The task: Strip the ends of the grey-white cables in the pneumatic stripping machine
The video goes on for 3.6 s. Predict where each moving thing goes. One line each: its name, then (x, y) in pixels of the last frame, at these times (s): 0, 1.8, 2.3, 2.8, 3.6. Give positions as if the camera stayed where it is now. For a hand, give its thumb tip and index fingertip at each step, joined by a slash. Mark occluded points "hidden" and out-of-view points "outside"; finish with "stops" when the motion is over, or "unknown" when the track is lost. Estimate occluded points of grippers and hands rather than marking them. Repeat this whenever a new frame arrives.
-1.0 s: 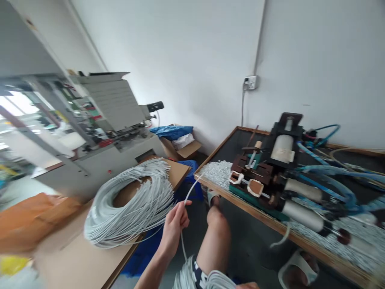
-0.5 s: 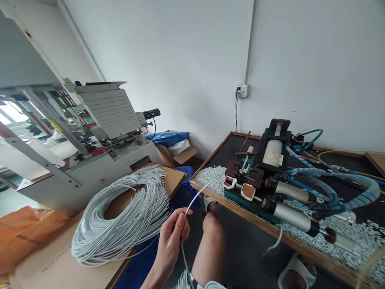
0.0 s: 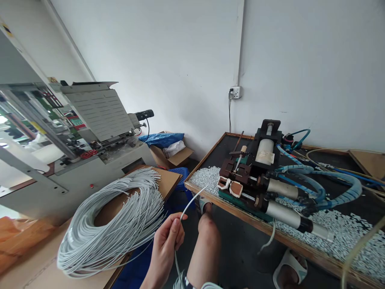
bundle of grey-white cables: (208, 287) hidden outside outside outside
single grey-white cable: (177, 233) (225, 228) (226, 225) (191, 218) (171, 239)
left hand: (180, 218)/(186, 220) (234, 200)/(234, 209) (235, 201)/(233, 205) (194, 217)/(194, 212) (175, 234)/(176, 234)

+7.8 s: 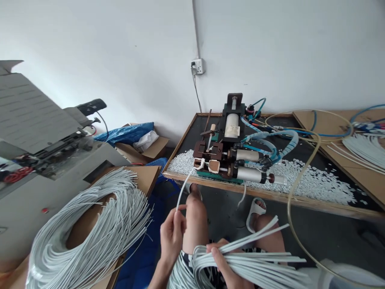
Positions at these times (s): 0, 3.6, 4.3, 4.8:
single grey-white cable: hidden (167, 225) (213, 216) (202, 199)
left hand: (180, 209)/(185, 207) (170, 216)/(174, 220) (218, 207)/(222, 221) (206, 184)/(210, 191)

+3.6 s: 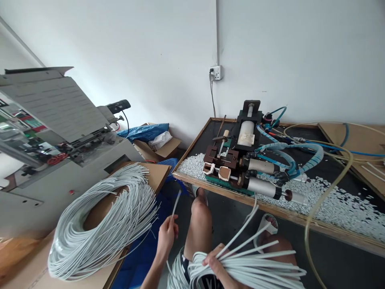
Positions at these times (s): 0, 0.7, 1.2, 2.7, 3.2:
bundle of grey-white cables: (221, 264) (225, 265) (228, 265) (228, 273) (230, 271)
single grey-white cable: (171, 223) (219, 224) (208, 203) (182, 246) hidden
left hand: (176, 215)/(179, 219) (225, 215)/(228, 231) (214, 189)/(217, 197) unknown

